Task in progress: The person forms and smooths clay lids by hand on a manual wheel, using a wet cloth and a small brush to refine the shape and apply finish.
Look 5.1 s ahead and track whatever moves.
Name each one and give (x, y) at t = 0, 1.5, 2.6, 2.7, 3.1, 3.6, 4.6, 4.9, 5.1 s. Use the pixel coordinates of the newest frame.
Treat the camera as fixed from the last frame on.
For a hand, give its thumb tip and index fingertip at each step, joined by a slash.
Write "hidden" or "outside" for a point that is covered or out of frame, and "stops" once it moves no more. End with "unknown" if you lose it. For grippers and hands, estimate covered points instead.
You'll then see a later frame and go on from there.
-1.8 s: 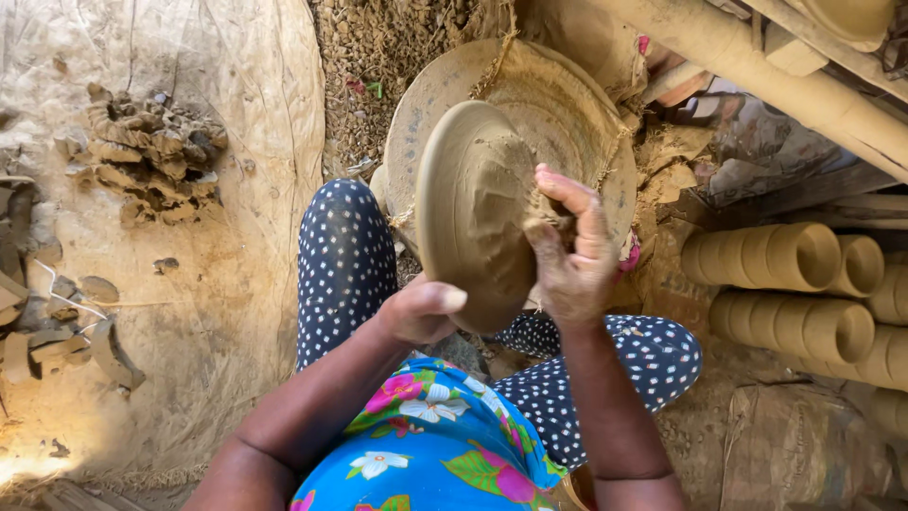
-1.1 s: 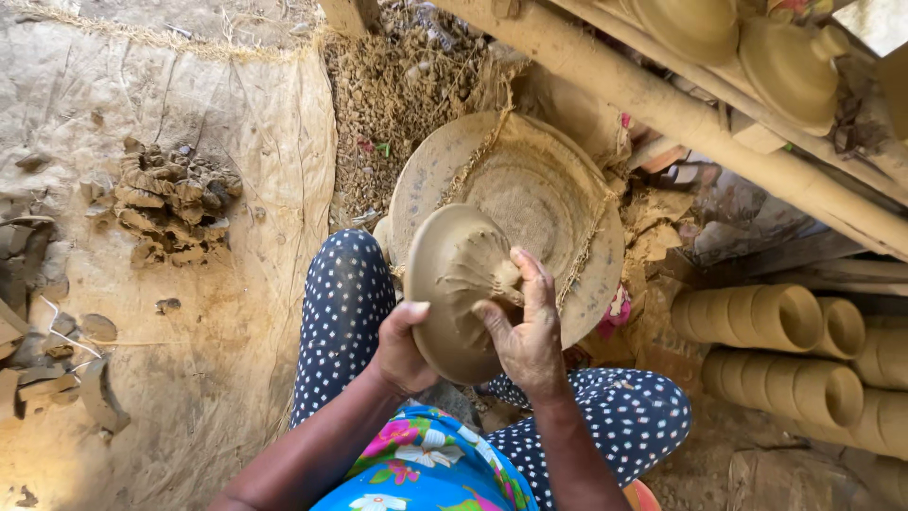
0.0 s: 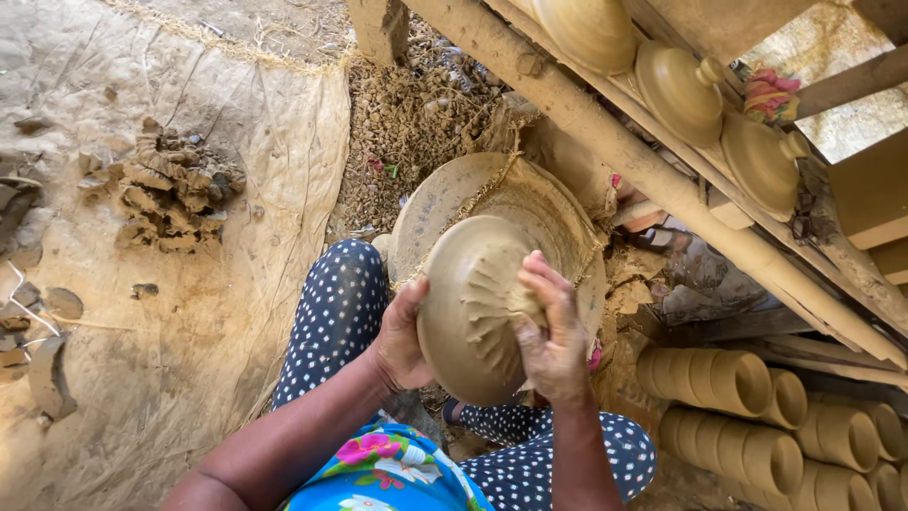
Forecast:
clay lid with knob: (480, 308) (481, 309) (467, 308) (464, 304) (472, 302) (479, 309) (464, 308) (463, 333) (477, 330)
left hand: (418, 286)/(495, 296) (418, 292)/(494, 300) (438, 305)/(489, 302) (439, 309)/(490, 305) (419, 285)/(472, 284) (442, 316)/(487, 305) (424, 305)/(481, 298) (408, 295)/(472, 298) (390, 289)/(490, 302)
right hand: (517, 316)/(535, 278) (527, 301)/(531, 270) (506, 301)/(515, 271) (500, 308)/(519, 270) (504, 301)/(530, 252) (523, 288)/(530, 259) (491, 308)/(508, 265) (496, 348)/(514, 286) (515, 323)/(533, 282)

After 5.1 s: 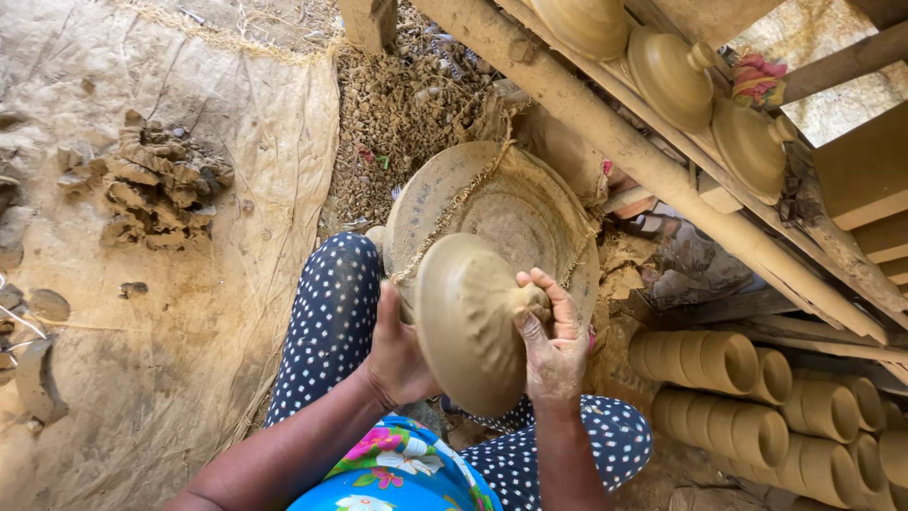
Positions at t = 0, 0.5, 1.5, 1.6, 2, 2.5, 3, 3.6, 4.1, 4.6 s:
clay lid with knob: (472, 322) (464, 337) (459, 341) (459, 326) (456, 335) (457, 334) (456, 325) (449, 335) stops
left hand: (385, 284)/(485, 294) (382, 301)/(470, 317) (372, 308)/(453, 313) (376, 318)/(452, 317) (373, 311)/(451, 310) (367, 312)/(455, 316) (366, 316)/(448, 317) (381, 316)/(431, 314) (392, 330)/(442, 331) (394, 329)/(443, 326)
right hand: (510, 314)/(527, 273) (503, 343)/(516, 294) (499, 349)/(514, 298) (501, 347)/(521, 297) (500, 354)/(512, 301) (505, 360)/(520, 302) (505, 351)/(519, 295) (485, 369)/(492, 313) (511, 374)/(492, 342) (494, 374)/(480, 336)

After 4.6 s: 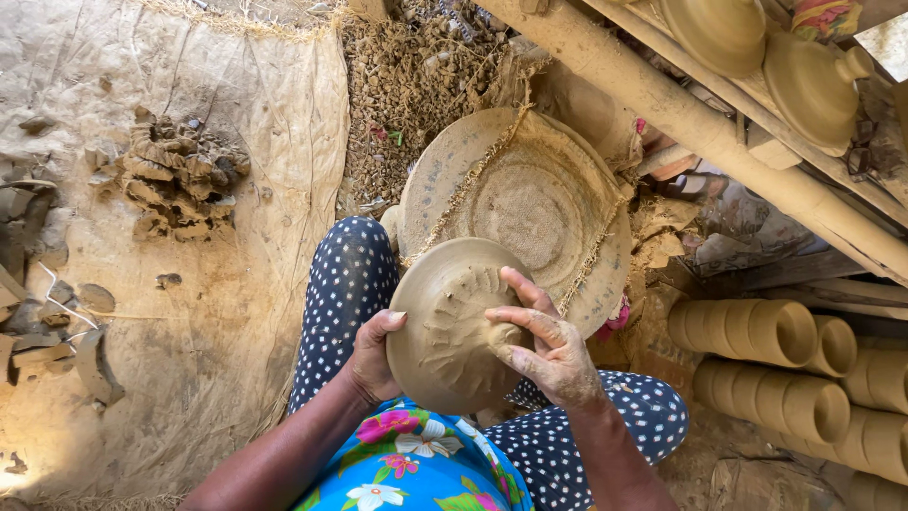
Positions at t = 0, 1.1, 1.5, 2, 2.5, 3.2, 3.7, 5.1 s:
left hand: (400, 317)/(453, 309) (357, 296)/(452, 293) (354, 301)/(448, 297) (386, 322)/(441, 314) (355, 290)/(452, 296) (372, 318)/(442, 312) (369, 312)/(444, 306) (379, 323)/(438, 312)
right hand: (502, 359)/(487, 320) (504, 350)/(511, 293) (532, 352)/(511, 291) (506, 346)/(488, 322) (494, 366)/(486, 304) (488, 344)/(502, 288) (498, 339)/(503, 289) (497, 346)/(496, 317)

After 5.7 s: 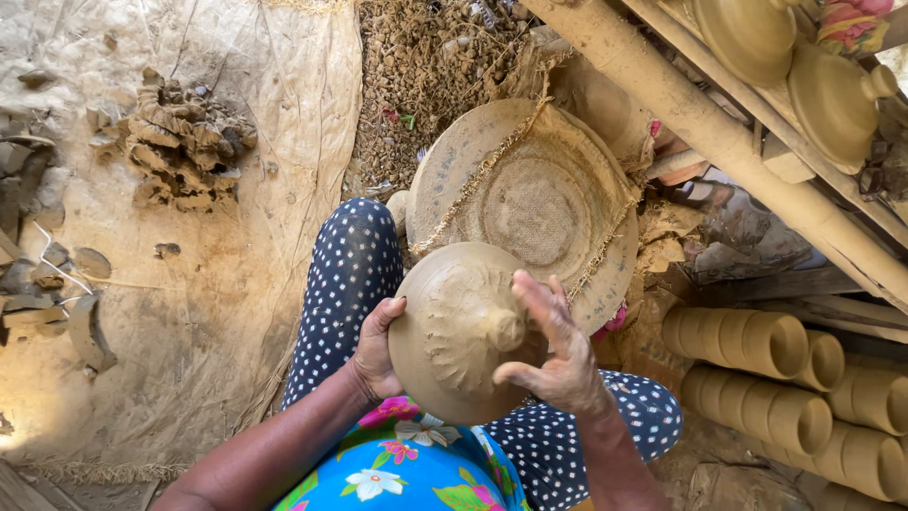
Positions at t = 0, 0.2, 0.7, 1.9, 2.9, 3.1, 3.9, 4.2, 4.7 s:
clay lid with knob: (463, 331) (466, 333) (479, 344) (528, 225) stops
round potter's wheel: (521, 220) (521, 220) (521, 220) (521, 220) (529, 234) (543, 231) (528, 221) (534, 224) (526, 230)
frayed burlap wheel mat: (535, 209) (535, 209) (535, 209) (535, 209) (561, 232) (581, 221) (558, 216) (566, 214) (551, 225)
left hand: (401, 302)/(457, 303) (404, 300)/(458, 301) (427, 305)/(477, 312) (367, 220)/(409, 232) (423, 286)/(417, 285) (402, 218)/(379, 210) (422, 224)/(407, 222) (397, 228)/(373, 217) (444, 127)/(413, 126)
right hand: (503, 374)/(514, 291) (490, 353)/(503, 308) (487, 381)/(516, 298) (533, 224)/(560, 198) (571, 245)/(576, 235) (574, 249)/(578, 238) (576, 245)/(580, 241) stops

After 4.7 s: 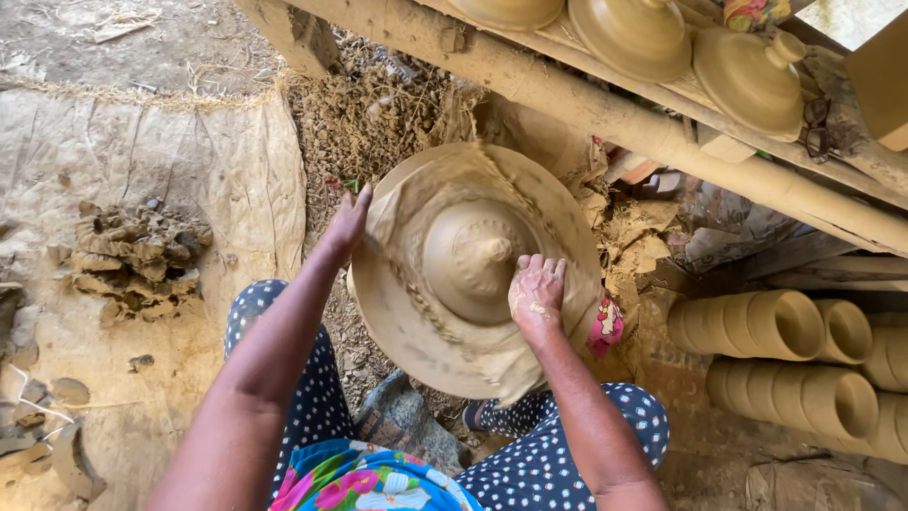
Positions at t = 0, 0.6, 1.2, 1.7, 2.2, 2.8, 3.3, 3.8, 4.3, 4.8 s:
frayed burlap wheel mat: (480, 270) (472, 259) (463, 272) (466, 266) (462, 262) (461, 265) (460, 263) (455, 266) (465, 260) (464, 274)
left hand: (370, 187)/(346, 189) (356, 213)/(321, 201) (383, 359)/(360, 354) (371, 189)/(341, 179) (413, 406)/(395, 392) (346, 343)/(362, 336) (337, 316)/(352, 300) (352, 226)/(335, 205) (350, 204)/(359, 199) (344, 234)/(341, 222)
right hand: (524, 271)/(529, 267) (523, 270)/(529, 269) (521, 268)/(527, 265) (521, 272)/(529, 270) (524, 279)/(532, 265) (518, 280)/(529, 264) (510, 311)/(524, 263) (472, 307)/(510, 262) (464, 315)/(504, 269) (438, 325)/(477, 278)

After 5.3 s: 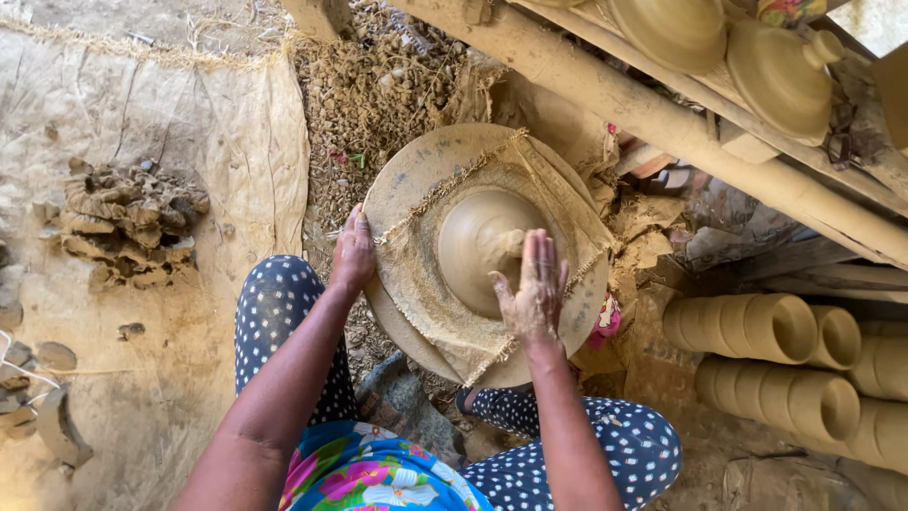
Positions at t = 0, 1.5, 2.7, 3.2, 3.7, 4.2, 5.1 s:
clay lid with knob: (494, 251) (565, 252) stops
round potter's wheel: (485, 255) (456, 217) (583, 279) stops
frayed burlap wheel mat: (485, 265) (525, 255) stops
left hand: (361, 217)/(358, 204) (329, 235)/(334, 241) (644, 398)/(677, 353) outside outside outside outside
right hand: (491, 272)/(534, 235) outside outside outside outside (586, 510)/(612, 500) outside

